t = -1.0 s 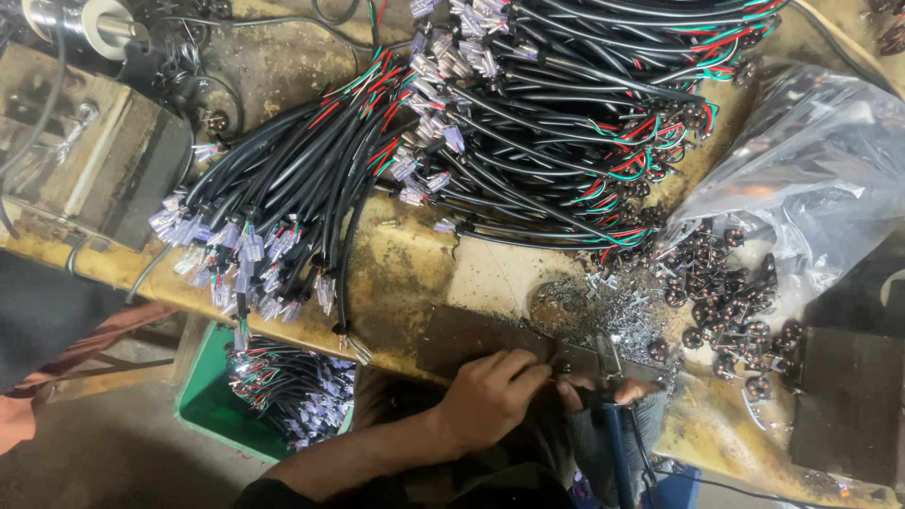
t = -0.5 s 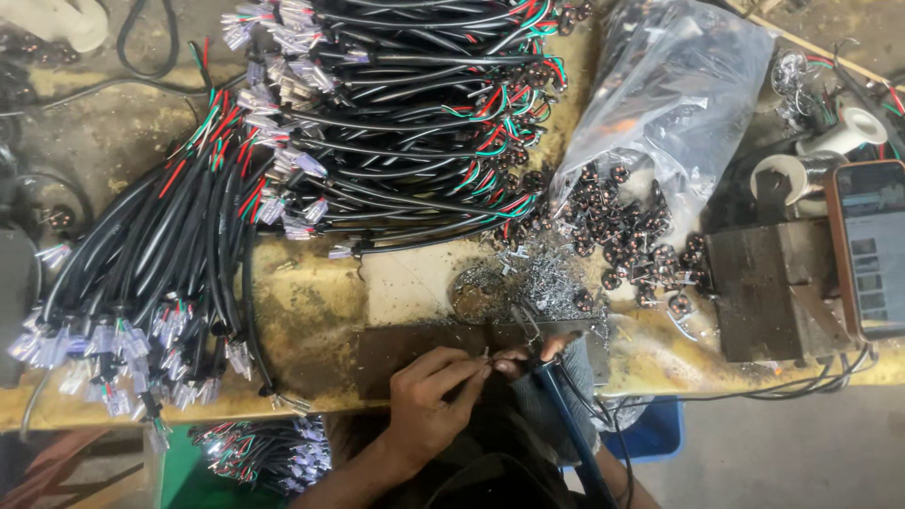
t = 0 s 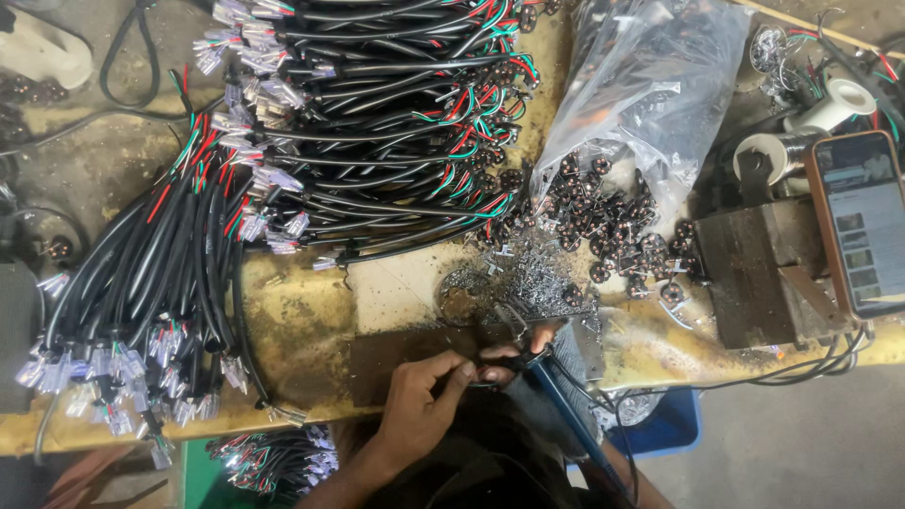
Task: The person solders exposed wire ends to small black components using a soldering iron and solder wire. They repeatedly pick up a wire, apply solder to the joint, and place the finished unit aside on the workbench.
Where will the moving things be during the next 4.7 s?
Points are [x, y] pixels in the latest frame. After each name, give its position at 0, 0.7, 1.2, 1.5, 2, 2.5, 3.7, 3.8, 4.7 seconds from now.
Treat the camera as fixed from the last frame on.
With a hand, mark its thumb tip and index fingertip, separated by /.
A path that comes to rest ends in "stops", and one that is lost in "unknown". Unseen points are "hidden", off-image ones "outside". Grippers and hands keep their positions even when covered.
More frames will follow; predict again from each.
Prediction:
blue-handled soldering iron: [550, 390] [542, 392] [544, 396] [545, 397] [532, 396] [527, 403] [560, 454] [574, 433] [575, 434]
black cable with red, green and white wire ends: [475, 383] [472, 373] [435, 344] [443, 364] [452, 387] [450, 380] stops
small round black component: [491, 368] [486, 374] [467, 352] [471, 360] [475, 366] hidden [473, 365] stops
left hand: [472, 365]/[470, 372] [473, 374]/[468, 363] [453, 326]/[444, 328] [458, 346]/[451, 352] [478, 382]/[476, 384] [466, 374]/[455, 371] stops
right hand: [494, 370]/[526, 351] [487, 362]/[515, 353] [489, 370]/[520, 352] [521, 358]/[515, 358] [513, 365]/[513, 360] [506, 374]/[509, 358] [525, 406]/[523, 417] [541, 384]/[540, 388] [535, 390]/[540, 385]

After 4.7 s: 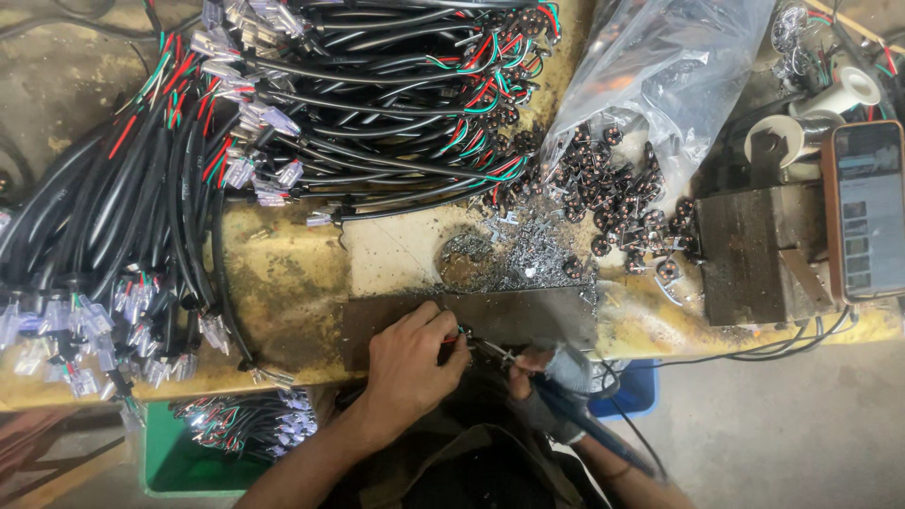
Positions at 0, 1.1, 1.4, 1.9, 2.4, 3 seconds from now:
blue-handled soldering iron: [556, 402] [625, 285] [633, 278] [572, 338] [543, 363] [547, 355]
right hand: [519, 359]/[523, 355] [596, 245]/[623, 243] [623, 236]/[646, 229] [553, 301]/[568, 298] [570, 326]/[558, 313] [551, 316]/[541, 298]

